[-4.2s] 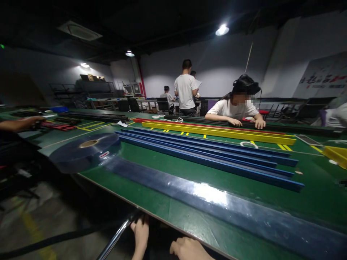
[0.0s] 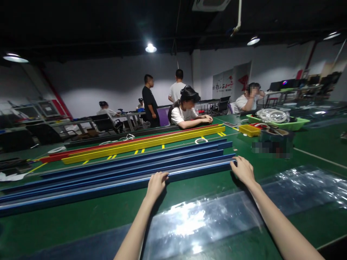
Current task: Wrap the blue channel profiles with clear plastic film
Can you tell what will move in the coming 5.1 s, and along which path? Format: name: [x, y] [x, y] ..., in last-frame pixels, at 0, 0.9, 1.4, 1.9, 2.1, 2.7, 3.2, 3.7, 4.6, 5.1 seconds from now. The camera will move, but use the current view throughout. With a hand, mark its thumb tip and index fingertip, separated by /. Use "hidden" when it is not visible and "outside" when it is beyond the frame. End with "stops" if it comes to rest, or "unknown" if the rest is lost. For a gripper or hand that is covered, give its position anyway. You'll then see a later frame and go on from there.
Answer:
blue channel profile: [124, 186] [132, 187] [121, 190] [134, 186] [134, 186] [134, 186] [134, 186] [134, 186] [127, 190] [134, 188]
clear plastic film sheet: [182, 222] [182, 222] [182, 222] [176, 218] [175, 213] [153, 180] [150, 182] [144, 183] [138, 187] [144, 181]
left hand: [166, 177]/[169, 175] [143, 186]/[146, 183] [167, 189]/[169, 182] [179, 219]/[177, 209] [170, 208]/[170, 203] [146, 173]/[151, 168] [144, 176]/[148, 168] [187, 180]/[191, 172] [192, 180]/[194, 170] [195, 181]/[197, 171]
right hand: [232, 162]/[232, 159] [212, 170]/[215, 171] [214, 168]/[217, 164] [226, 206]/[225, 194] [220, 203]/[221, 192] [194, 172]/[195, 165] [201, 182]/[196, 170] [192, 179]/[188, 169] [211, 180]/[205, 171] [224, 172]/[219, 163]

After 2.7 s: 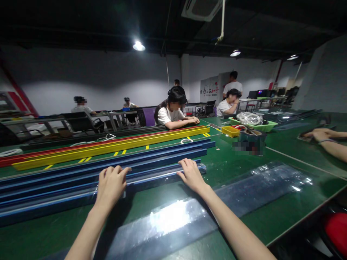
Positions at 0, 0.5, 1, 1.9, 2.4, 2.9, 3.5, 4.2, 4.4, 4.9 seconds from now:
blue channel profile: [111, 189] [111, 189] [111, 189] [98, 197] [108, 194] [113, 191] [109, 193] [107, 193] [108, 193] [113, 191]
clear plastic film sheet: [130, 183] [127, 186] [120, 187] [110, 192] [119, 185] [124, 183] [121, 186] [119, 184] [120, 185] [124, 183]
left hand: [123, 176]/[130, 170] [121, 180]/[127, 170] [170, 181]/[175, 173] [175, 181]/[178, 170] [178, 181]/[181, 171] [177, 180]/[180, 169] [178, 179]/[178, 171] [181, 175]/[182, 168] [183, 177]/[185, 170] [182, 179]/[184, 168]
right hand: [177, 172]/[178, 165] [184, 182]/[180, 170] [175, 180]/[172, 170] [194, 179]/[188, 170] [207, 170]/[203, 162] [206, 171]/[200, 164] [209, 169]/[202, 165] stops

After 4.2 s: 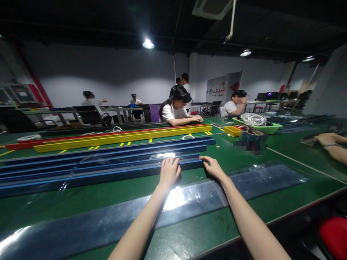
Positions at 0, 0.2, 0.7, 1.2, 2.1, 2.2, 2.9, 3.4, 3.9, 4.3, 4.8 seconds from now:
clear plastic film sheet: [124, 166] [124, 167] [128, 166] [123, 168] [124, 168] [123, 169] [120, 169] stops
left hand: [179, 166]/[181, 160] [182, 168]/[184, 162] [180, 169]/[183, 160] [179, 169]/[181, 162] [179, 168]/[181, 163] [179, 168]/[180, 162] [178, 167]/[177, 166] stops

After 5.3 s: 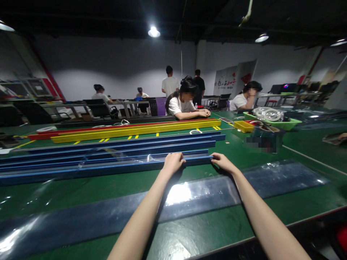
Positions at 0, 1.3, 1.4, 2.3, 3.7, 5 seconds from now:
left hand: [184, 160]/[183, 160] [186, 163]/[188, 157] [187, 162]/[189, 156] [188, 160]/[186, 161] stops

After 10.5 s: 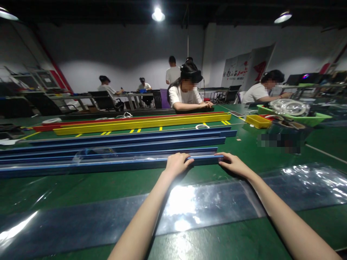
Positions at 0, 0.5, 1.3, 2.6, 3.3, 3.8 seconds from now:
blue channel profile: [125, 163] [124, 165] [124, 164] [115, 164] [114, 167] [120, 168]
clear plastic film sheet: [132, 157] [131, 158] [132, 157] [119, 157] [113, 158] [120, 160]
left hand: [193, 160]/[191, 158] [193, 159]/[191, 159] [193, 159]/[191, 158] [185, 160]/[182, 161] [168, 165]/[166, 161] [173, 166]/[171, 163]
right hand: [220, 162]/[215, 156] [220, 163]/[215, 156] [220, 162]/[215, 156] [194, 162]/[190, 160] [202, 163]/[198, 161] [212, 162]/[209, 161]

